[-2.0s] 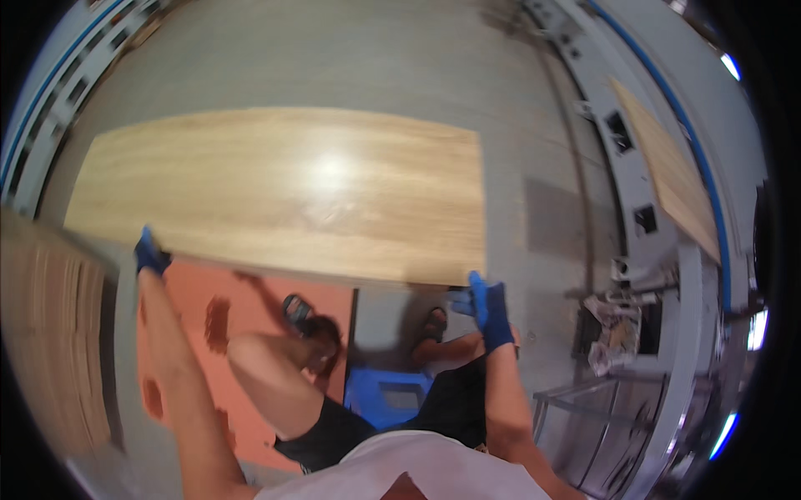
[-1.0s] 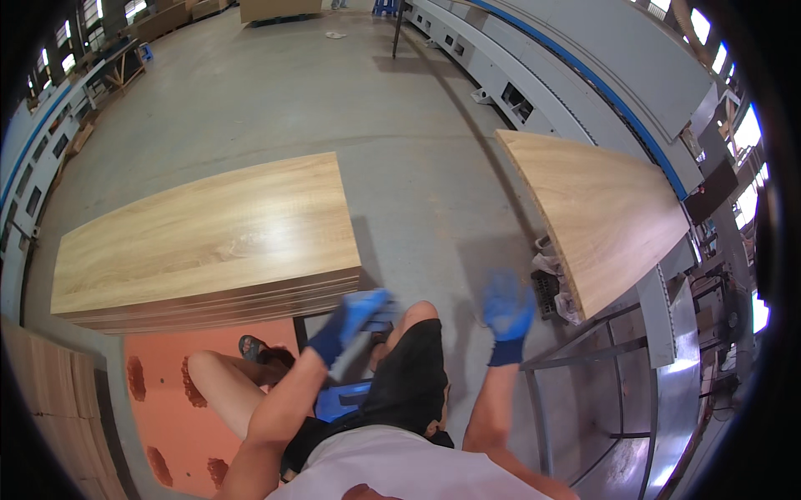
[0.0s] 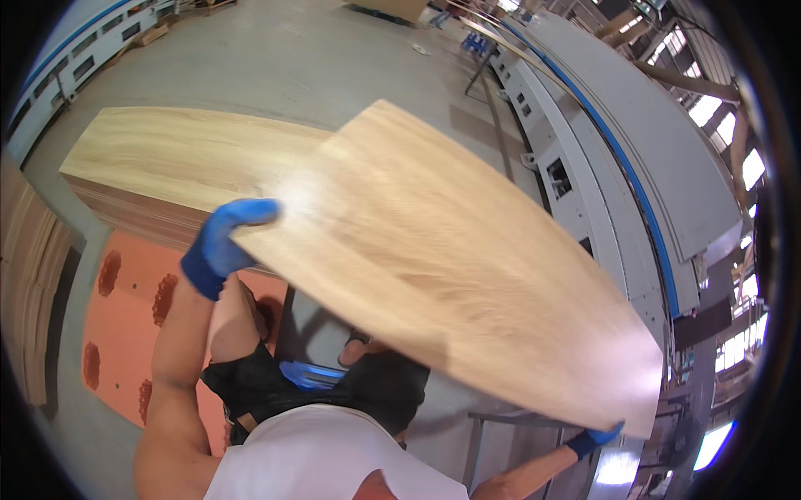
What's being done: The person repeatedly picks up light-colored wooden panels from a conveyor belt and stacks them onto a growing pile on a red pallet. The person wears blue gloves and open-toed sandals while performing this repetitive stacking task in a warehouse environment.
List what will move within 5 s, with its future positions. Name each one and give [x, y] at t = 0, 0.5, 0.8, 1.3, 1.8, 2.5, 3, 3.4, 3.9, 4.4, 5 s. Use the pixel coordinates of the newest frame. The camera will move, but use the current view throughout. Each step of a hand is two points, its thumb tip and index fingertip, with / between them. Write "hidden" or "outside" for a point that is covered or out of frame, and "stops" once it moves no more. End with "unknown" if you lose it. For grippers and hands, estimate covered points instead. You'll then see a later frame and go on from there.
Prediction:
light wooden panel: [463, 269] [312, 262] [253, 214] [246, 182] [248, 180] [252, 177] [226, 177] [228, 173] [245, 165] stops
light wooden panel: [532, 65] [532, 65] [532, 65] [532, 65] [532, 65] [532, 65] [532, 65] [532, 65] [532, 65] [532, 65] [612, 288]
left hand: [279, 232]/[293, 220] [120, 252]/[133, 243] [117, 223]/[126, 220] [138, 205]/[146, 211] [128, 194]/[134, 204] [114, 189]/[121, 192] [131, 194]/[141, 211] [201, 205]/[205, 226] [377, 271]/[381, 284] [530, 248]/[519, 248] [582, 336]/[579, 345]
right hand: [624, 422]/[621, 410] [586, 374]/[581, 362] [429, 303]/[415, 292] [409, 278]/[403, 279] [398, 265]/[391, 267] [374, 252]/[370, 255] [382, 251]/[375, 253] [386, 249]/[378, 250] [434, 286]/[415, 282] [456, 321]/[444, 308] [533, 356]/[524, 339]

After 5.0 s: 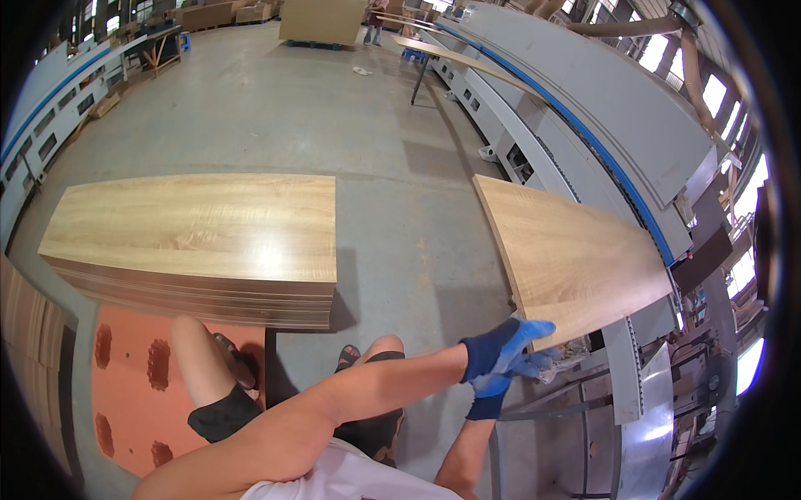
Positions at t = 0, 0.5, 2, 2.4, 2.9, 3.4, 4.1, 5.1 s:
light wooden panel: [578, 260] [578, 317] [195, 254] [195, 242] [205, 235] [190, 240] [178, 238] [191, 209]
light wooden panel: [469, 62] [469, 62] [469, 62] [469, 62] [469, 62] [469, 62] [469, 62] [608, 336]
left hand: [553, 322]/[557, 330] [560, 371]/[563, 372] [101, 286]/[109, 283] [96, 282]/[104, 283] [95, 263]/[103, 265] [90, 270]/[98, 270] [100, 252]/[109, 265] [522, 409]/[525, 411]
right hand: [519, 350]/[506, 335] [618, 387]/[602, 357] [337, 311]/[326, 312] [360, 292]/[362, 293] [340, 279]/[338, 284] [335, 276]/[333, 280] [348, 274]/[343, 277] [615, 397]/[603, 383]

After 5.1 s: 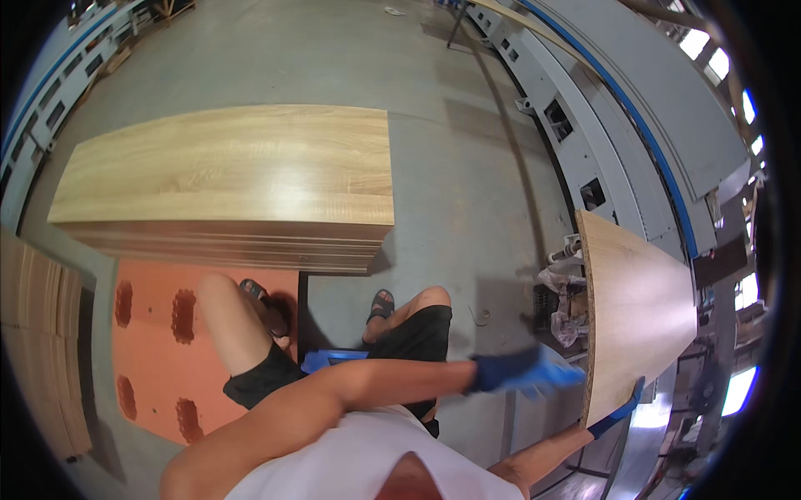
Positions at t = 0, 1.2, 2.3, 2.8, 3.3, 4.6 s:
light wooden panel: [636, 312] [147, 249] [207, 155] [218, 148] [144, 177] [237, 164]
light wooden panel: [538, 27] [538, 27] [538, 27] [538, 27] [538, 27] [620, 288]
left hand: [575, 375]/[570, 376] [102, 255]/[107, 254] [111, 227]/[119, 228] [105, 221]/[115, 226] [109, 213]/[119, 228] [579, 355]/[576, 356]
right hand: [638, 374]/[629, 358] [478, 279]/[464, 270] [414, 239]/[409, 240] [392, 222]/[387, 225] [399, 216]/[394, 221] [633, 376]/[630, 358]

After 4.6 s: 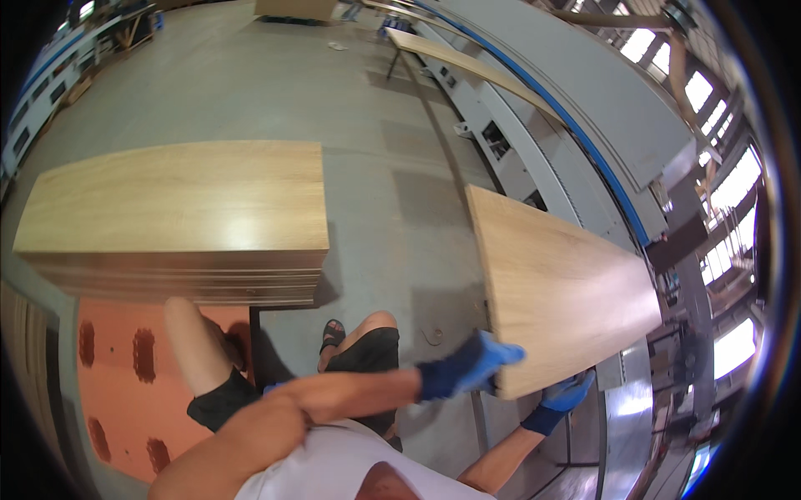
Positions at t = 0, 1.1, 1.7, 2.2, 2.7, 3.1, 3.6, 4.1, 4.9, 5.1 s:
light wooden panel: [563, 287] [157, 232] [165, 205] [166, 196] [127, 209] [156, 193] [190, 198] stops
light wooden panel: [473, 69] [473, 69] [473, 69] [473, 69] [473, 69] [473, 69] [564, 306] [561, 273] [136, 207] [172, 213]
left hand: [518, 353]/[518, 356] [60, 301]/[68, 292] [78, 272]/[82, 272] [64, 252]/[71, 257] [67, 243]/[78, 260] [88, 243]/[98, 248] [282, 284]/[283, 294] [523, 333]/[524, 337] [56, 314]/[65, 306] [62, 288]/[70, 281]
right hand: [594, 369]/[588, 352] [362, 298]/[347, 294] [361, 276]/[377, 251] [330, 261]/[331, 227] [335, 257]/[328, 226] [332, 257]/[337, 227] [544, 339]/[536, 323] [579, 348]/[590, 334] [509, 318]/[501, 304] [340, 302]/[327, 293]

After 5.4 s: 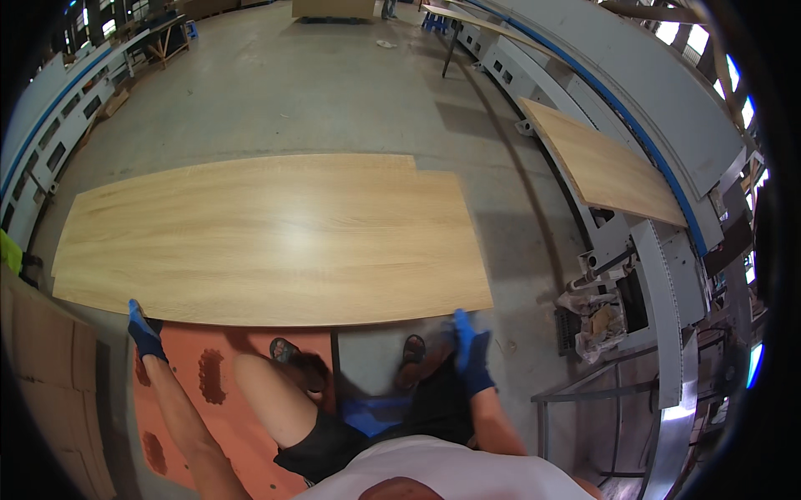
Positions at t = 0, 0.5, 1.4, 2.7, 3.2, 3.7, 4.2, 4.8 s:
light wooden panel: [275, 244] [243, 231] [196, 248] [254, 191] [254, 191] [254, 191] hidden hidden
light wooden panel: [603, 165] [603, 165] hidden [648, 326] [503, 359] [315, 283] [277, 249] [272, 225]
left hand: [131, 298]/[139, 294] [128, 284]/[140, 289] [122, 273]/[132, 281] [615, 371]/[612, 361] [182, 347]/[196, 341] [112, 330]/[118, 340] [127, 303]/[136, 306] [121, 273]/[129, 282]
right hand: [455, 320]/[451, 319] [455, 296]/[460, 268] [445, 282]/[442, 253] [670, 391]/[659, 376] [656, 393]/[649, 379] [436, 355]/[420, 349] [462, 320]/[476, 285] [433, 290]/[442, 254]

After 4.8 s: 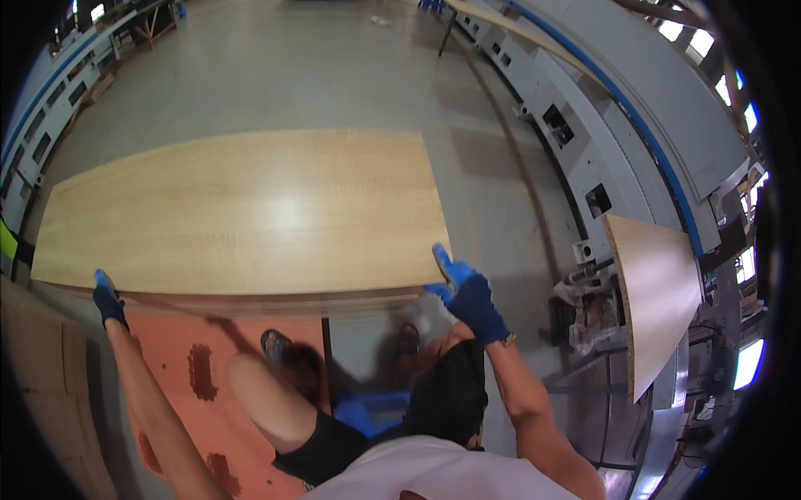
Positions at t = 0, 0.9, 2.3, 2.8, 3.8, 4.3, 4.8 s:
light wooden panel: [250, 212] [271, 216] [271, 216] [271, 216] hidden hidden hidden
light wooden panel: [653, 294] [653, 294] [405, 382] [265, 248] [182, 241] [232, 211] [265, 224]
left hand: [98, 268]/[108, 277] [254, 304]/[252, 289] [96, 376]/[104, 360] [122, 318]/[126, 308] [98, 266]/[112, 285] [110, 252]/[121, 255] [536, 387]/[539, 382]
right hand: [429, 286]/[439, 247] [457, 294]/[455, 277] [629, 372]/[621, 353] [422, 360]/[416, 345] [444, 276]/[445, 242] [431, 282]/[441, 249] [592, 368]/[590, 353]

